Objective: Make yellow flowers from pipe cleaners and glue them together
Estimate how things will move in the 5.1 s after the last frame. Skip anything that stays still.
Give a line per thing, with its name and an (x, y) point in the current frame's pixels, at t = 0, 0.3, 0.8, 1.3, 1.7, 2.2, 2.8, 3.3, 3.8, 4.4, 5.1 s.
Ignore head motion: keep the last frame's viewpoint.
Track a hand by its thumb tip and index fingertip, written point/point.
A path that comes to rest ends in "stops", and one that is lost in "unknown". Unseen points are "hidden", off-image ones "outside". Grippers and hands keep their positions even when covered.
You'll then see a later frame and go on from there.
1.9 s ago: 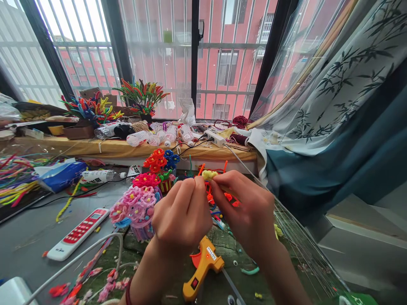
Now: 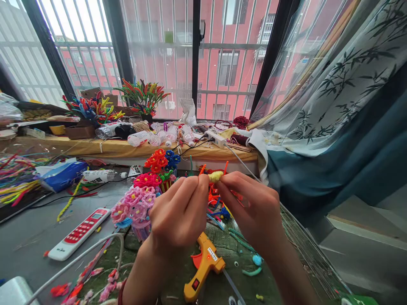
yellow pipe cleaner flower: (216, 176) (215, 176) (221, 178) (238, 189) (236, 197) (221, 184) (219, 187) (223, 192) (225, 196) (223, 198) (225, 187)
left hand: (206, 182)/(209, 182) (207, 187)/(210, 183) (211, 189)/(218, 191) (234, 193)/(226, 172) (237, 194)/(236, 193) (212, 184)/(216, 189) (210, 181)/(215, 185) (218, 187)/(225, 189) (225, 196)/(231, 190) (239, 207)/(224, 194) (220, 188)/(231, 180)
right hand: (217, 187)/(214, 195) (217, 187)/(213, 197) (224, 188)/(213, 187) (225, 189)/(225, 201) (217, 193)/(219, 207) (224, 180)/(217, 180) (223, 190)/(222, 196) (225, 193)/(226, 200) (232, 196)/(229, 203) (229, 195)/(229, 204) (225, 195)/(229, 192)

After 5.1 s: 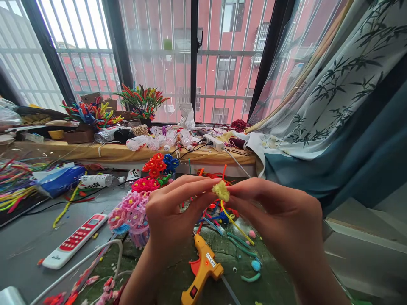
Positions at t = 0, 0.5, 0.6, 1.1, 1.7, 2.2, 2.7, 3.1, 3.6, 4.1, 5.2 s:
yellow pipe cleaner flower: (221, 191) (230, 197) (232, 197) (230, 190) (220, 190) (222, 193) (225, 191) (221, 190) (218, 196) (224, 192) (218, 196)
left hand: (216, 193)/(226, 185) (224, 192)/(226, 194) (227, 194)/(229, 195) (232, 194)/(229, 195) (224, 191)/(223, 192) (227, 194)/(224, 202) (214, 183)/(212, 182) (222, 195)/(217, 203) (220, 201)/(213, 210) (220, 202)/(216, 197) (213, 197)/(219, 211)
right hand: (221, 200)/(225, 197) (219, 204)/(229, 190) (222, 202)/(227, 191) (223, 195)/(224, 193) (216, 197)/(221, 186) (218, 202)/(222, 193) (218, 196)/(226, 190) (222, 193)/(222, 192) (216, 199)/(218, 197) (217, 199)/(225, 193) (213, 206)/(216, 195)

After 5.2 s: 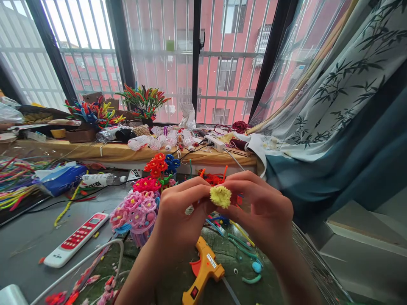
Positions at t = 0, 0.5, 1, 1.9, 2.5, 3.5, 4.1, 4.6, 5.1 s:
yellow pipe cleaner flower: (221, 197) (224, 188) (227, 195) (231, 195) (230, 197) (230, 198) (224, 192) (226, 196) (234, 194)
left hand: (215, 198)/(222, 212) (215, 201)/(216, 202) (209, 197)/(216, 200) (215, 196)/(219, 202) (216, 217)/(223, 209) (216, 215)/(218, 210) (219, 234)/(224, 210) (221, 228)/(234, 214) (230, 200)/(227, 192)
right hand: (215, 206)/(219, 196) (218, 198)/(221, 201) (219, 204)/(225, 214) (224, 201)/(227, 209) (224, 204)/(225, 204) (223, 206)/(227, 219) (226, 200)/(228, 198) (229, 200)/(233, 203) (234, 197)/(243, 209)

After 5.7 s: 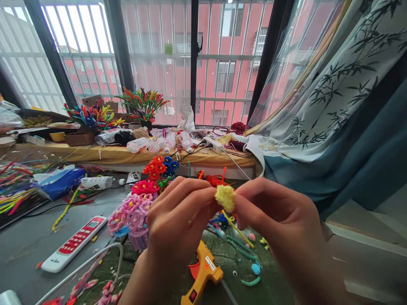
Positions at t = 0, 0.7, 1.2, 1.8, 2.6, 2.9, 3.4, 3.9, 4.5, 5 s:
yellow pipe cleaner flower: (225, 197) (225, 196) (224, 199) (221, 201) (215, 192) (215, 188) (214, 190) (215, 196) (217, 194) (217, 189)
left hand: (219, 198)/(221, 202) (217, 199)/(224, 204) (216, 198)/(224, 206) (227, 201)/(224, 211) (211, 191)/(211, 196) (213, 190)/(212, 193) (213, 191)/(213, 196) (213, 197)/(218, 198) (213, 197)/(220, 197) (208, 192)/(210, 190)
right hand: (228, 198)/(237, 211) (229, 208)/(230, 211) (231, 203)/(239, 208) (221, 202)/(224, 205) (220, 193)/(222, 199) (218, 190)/(221, 197) (218, 197)/(214, 191) (217, 200)/(214, 203) (216, 199)/(214, 203) (212, 195)/(211, 194)

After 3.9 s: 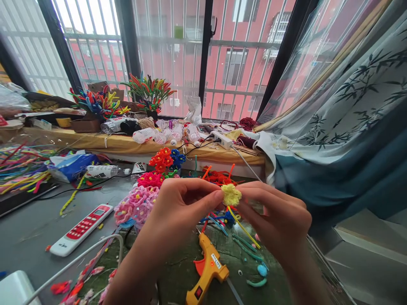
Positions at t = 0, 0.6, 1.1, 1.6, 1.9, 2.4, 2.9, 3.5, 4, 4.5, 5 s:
left hand: (229, 197)/(236, 199) (231, 197)/(241, 199) (223, 191)/(224, 188) (230, 199)/(235, 190) (233, 202)/(237, 187) (230, 203)/(233, 188) (235, 201)/(232, 191) (234, 202)/(231, 192) (234, 201)/(235, 193) (235, 203)/(235, 192) (253, 211)/(241, 192)
right hand: (232, 200)/(230, 203) (231, 199)/(230, 203) (225, 194)/(224, 192) (226, 198)/(225, 201) (227, 198)/(227, 199) (229, 200)/(227, 203) (228, 204)/(228, 206) (230, 206)/(227, 208) (229, 207)/(227, 207) (227, 205)/(228, 208) (231, 201)/(232, 209)

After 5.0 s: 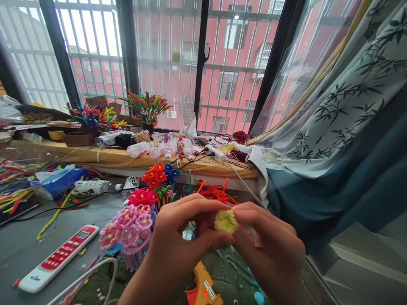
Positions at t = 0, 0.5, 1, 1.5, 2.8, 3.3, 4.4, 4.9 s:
yellow pipe cleaner flower: (225, 222) (228, 228) (228, 229) (229, 236) (238, 241) (235, 227) (221, 210) (219, 208)
left hand: (243, 236)/(232, 214) (239, 240)/(238, 221) (236, 239)/(237, 224) (239, 252)/(242, 229) (240, 260)/(242, 238) (237, 240)/(233, 225) (211, 213)/(215, 235) (207, 213)/(212, 234)
right hand: (224, 223)/(224, 232) (226, 234)/(228, 243) (228, 235)/(229, 245) (221, 238)/(220, 250) (225, 251)/(230, 263) (229, 232)/(230, 246) (229, 219)/(225, 220) (230, 219)/(221, 222)

